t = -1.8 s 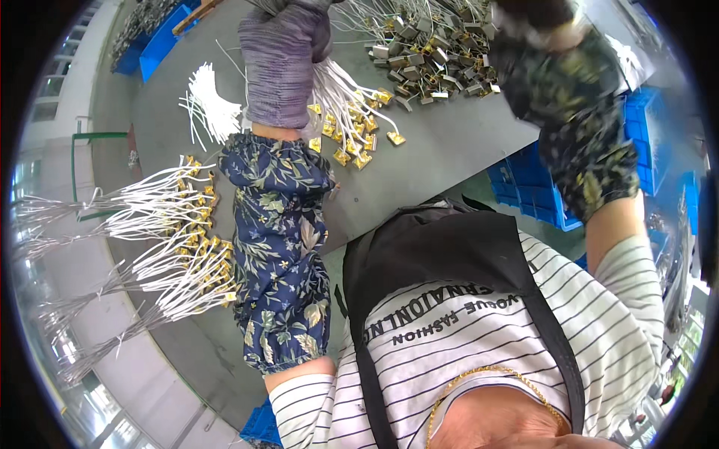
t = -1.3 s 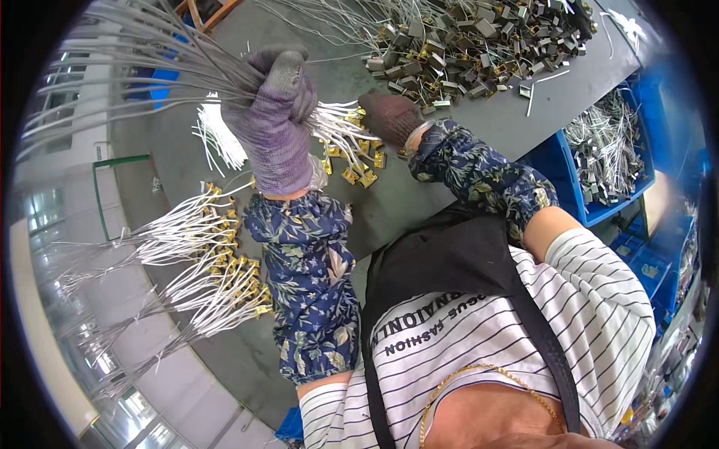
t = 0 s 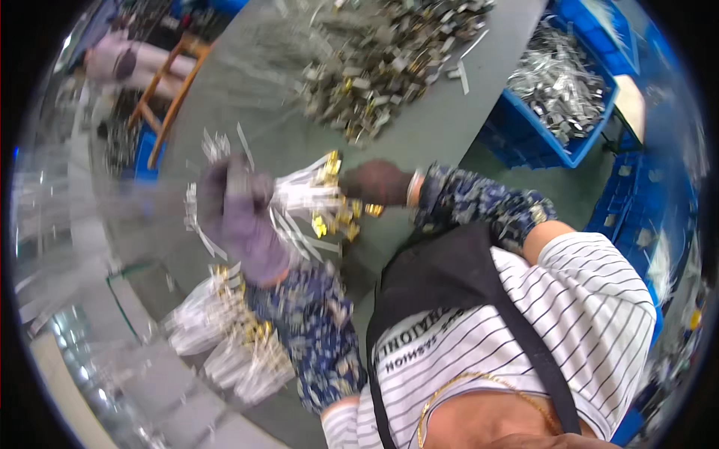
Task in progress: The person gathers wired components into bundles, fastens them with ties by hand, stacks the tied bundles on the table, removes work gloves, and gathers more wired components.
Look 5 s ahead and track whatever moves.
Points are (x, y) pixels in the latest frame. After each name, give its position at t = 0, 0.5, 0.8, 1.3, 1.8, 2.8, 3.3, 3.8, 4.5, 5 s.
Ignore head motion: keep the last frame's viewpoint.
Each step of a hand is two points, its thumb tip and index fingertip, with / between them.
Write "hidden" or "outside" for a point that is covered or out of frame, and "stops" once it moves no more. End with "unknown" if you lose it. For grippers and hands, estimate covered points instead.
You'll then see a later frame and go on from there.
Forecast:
wire bundle with brass terminals: (275, 193) (269, 191) (281, 172) (286, 154) (304, 113) (303, 133) (301, 140) (299, 141) (307, 130) (304, 144)
white tie strip: hidden hidden hidden (284, 122) (241, 214) (224, 138) (272, 153) (274, 152) (277, 137) (279, 151)
left hand: (233, 165)/(236, 154) (212, 153)/(232, 148) (232, 146)/(259, 140) (229, 168)/(246, 103) (243, 140)/(271, 115) (247, 168)/(242, 154) (303, 178)/(280, 160) (260, 179)/(252, 154) (264, 149)/(256, 149) (290, 173)/(267, 163)
right hand: (354, 196)/(347, 189) (402, 62)/(404, 62) outside (371, 116)/(370, 108) (302, 252)/(291, 224) (280, 160)/(255, 146) (277, 174)/(263, 154) (277, 147)/(248, 146) (297, 163)/(277, 143) (283, 151)/(269, 129)

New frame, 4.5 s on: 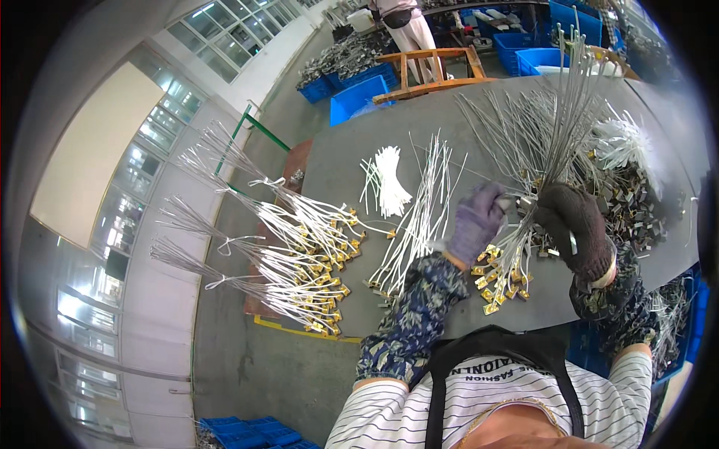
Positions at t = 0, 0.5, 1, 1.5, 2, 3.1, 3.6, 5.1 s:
wire bundle with brass terminals: (530, 213) (521, 219) (515, 217) (520, 220) (502, 227) (495, 181) stops
wire bundle with brass terminals: (422, 216) (422, 216) (422, 216) (422, 216) (422, 216) (422, 216) (422, 216) (383, 203)
white tie strip: (526, 202) (520, 210) (526, 197) (531, 187) (505, 170) (493, 145) stops
left hand: (511, 199)/(505, 192) (519, 227)/(512, 208) (518, 185)/(514, 167) (515, 202)/(512, 193) (335, 314)/(337, 313) (349, 234)/(345, 241) (390, 257)/(377, 253) (383, 194)/(394, 194)
right hand: (538, 229)/(541, 211) (533, 215)/(541, 199) (536, 198)/(532, 185) (554, 210)/(556, 196) (513, 180)/(503, 175) (458, 286)/(461, 286) (433, 256)/(444, 254) (433, 303)/(447, 284)

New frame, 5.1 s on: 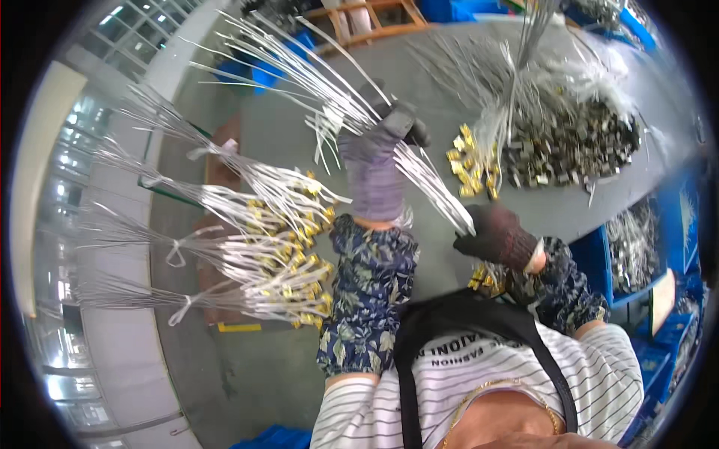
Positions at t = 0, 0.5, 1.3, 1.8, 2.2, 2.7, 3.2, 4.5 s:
wire bundle with brass terminals: (388, 140) (432, 146) (438, 136) (421, 154) (426, 174) (442, 167) (444, 172) (453, 157)
left hand: (419, 118)/(422, 121) (485, 135)/(461, 101) (479, 68)/(477, 65) (438, 47)/(462, 67) (419, 151)/(413, 150) (419, 151)/(435, 154) (405, 136)/(435, 156) (427, 126)/(458, 126)
right hand: (463, 247)/(468, 224) (399, 186)/(396, 162) (448, 22)/outside (495, 106)/(463, 62) (504, 120)/(476, 80) (569, 132)/(548, 97) (514, 205)/(510, 205) (446, 199)/(446, 196)

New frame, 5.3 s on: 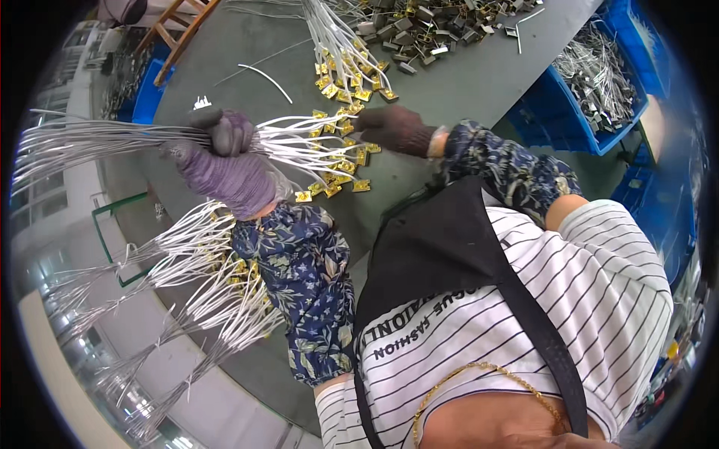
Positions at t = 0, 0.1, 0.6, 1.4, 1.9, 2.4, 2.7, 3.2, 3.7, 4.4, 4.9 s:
wire bundle with brass terminals: (247, 137) (256, 139) (267, 139) (258, 149) (254, 137) (252, 139) (244, 136) (264, 104) (217, 129) (243, 155) (216, 141)
white tie strip: hidden hidden hidden hidden hidden hidden hidden hidden (197, 115) (211, 133) (190, 151)
left hand: (171, 163)/(213, 113) (172, 169)/(217, 115) (175, 179)/(230, 119) (171, 158)/(239, 105) (186, 152)/(218, 139) (188, 175)/(229, 133) (180, 181)/(227, 144) (245, 99)/(250, 88) (189, 108)/(219, 82) (203, 143)/(247, 93) (176, 134)/(228, 121)
right hand: (372, 142)/(365, 131) (392, 141)/(388, 132) (361, 145)/(353, 134) (336, 147)/(329, 135) (346, 151)/(335, 138) outside outside (208, 15)/(197, 28) outside (235, 105)/(233, 95) (261, 33)/(267, 36)

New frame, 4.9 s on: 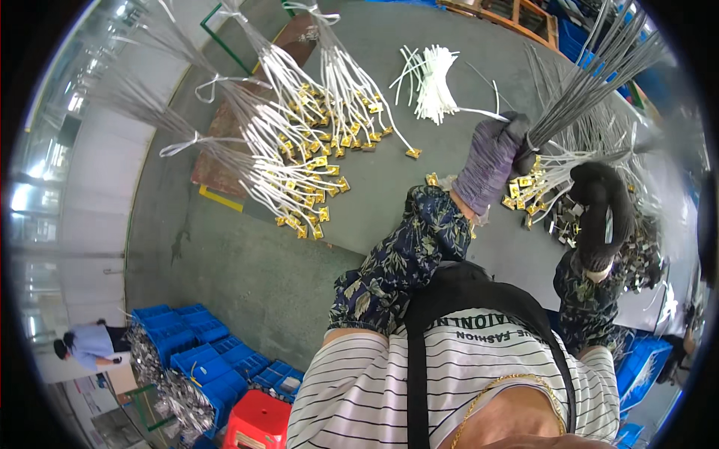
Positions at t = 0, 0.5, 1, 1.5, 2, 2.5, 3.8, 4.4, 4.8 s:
wire bundle with brass terminals: (579, 163) (579, 163) (579, 163) (579, 163) (579, 163) (579, 163) (579, 163) (508, 138) (355, 123)
wire bundle with brass terminals: (519, 146) (535, 162) (537, 171) (545, 156) (531, 166) (533, 169) (512, 157) (501, 158) (406, 141)
white tie strip: (500, 118) (519, 158) (544, 173) (558, 154) (543, 150) (546, 164) (528, 137) hidden hidden
left hand: (528, 117)/(529, 150) (535, 156)/(532, 146) (533, 182)/(528, 166) (549, 152)/(541, 143) (514, 132)/(520, 127) (547, 179)/(538, 151) (504, 124)/(497, 113) (492, 146)/(487, 136) (234, 113)/(195, 106)
right hand: (597, 180)/(588, 174) (551, 188)/(550, 173) (558, 184)/(561, 164) (574, 162)/(570, 144) (561, 192)/(563, 176) (561, 168)/(560, 146) (619, 159)/(634, 147) (497, 111)/(499, 93) (368, 90)/(374, 71)

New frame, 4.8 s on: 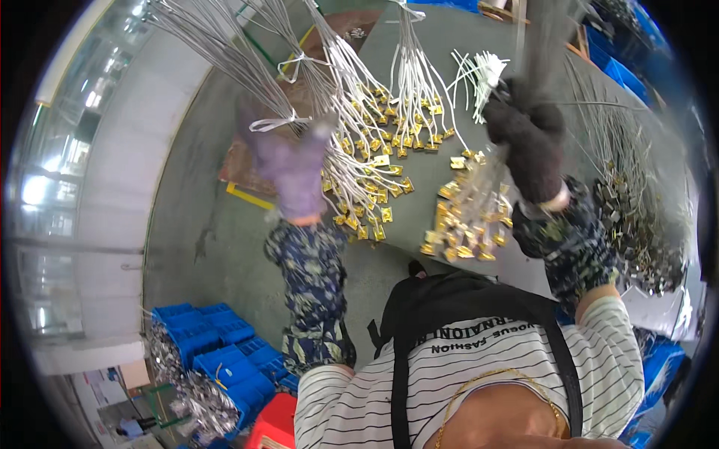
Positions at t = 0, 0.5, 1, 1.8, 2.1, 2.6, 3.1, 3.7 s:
wire bundle with brass terminals: (511, 152) (410, 86) (360, 114) (132, 226) (161, 130) (256, 64) (302, 66) (273, 38)
wire bundle with brass terminals: (500, 157) (417, 85) (310, 138) (136, 236) (165, 144) (259, 68) (303, 67) (273, 38)
tied wire bundle with brass terminals: (326, 152) (322, 102) (324, 137) (130, 226) (160, 134) (258, 69) (302, 68) (272, 39)
tied wire bundle with brass terminals: (326, 95) (330, 92) (341, 126) (131, 221) (161, 130) (258, 66) (303, 67) (273, 38)
tied wire bundle with brass terminals: (343, 62) (347, 76) (324, 131) (132, 217) (163, 134) (261, 68) (304, 67) (274, 37)
left hand: (326, 108)/(266, 94) (317, 20)/(313, 21) (342, 117)/(290, 32) (59, 172)/(61, 156) (146, 99)/(144, 91) (260, 62)/(255, 59) (296, 67)/(295, 69) (302, 134)/(313, 138)
right hand: (495, 109)/(494, 88) (369, 26)/outside (328, 156)/(343, 118) (285, 155)/(287, 143) (355, 159)/(364, 154) (362, 158)/(374, 162) (358, 158)/(367, 165) (332, 133)/(315, 139)

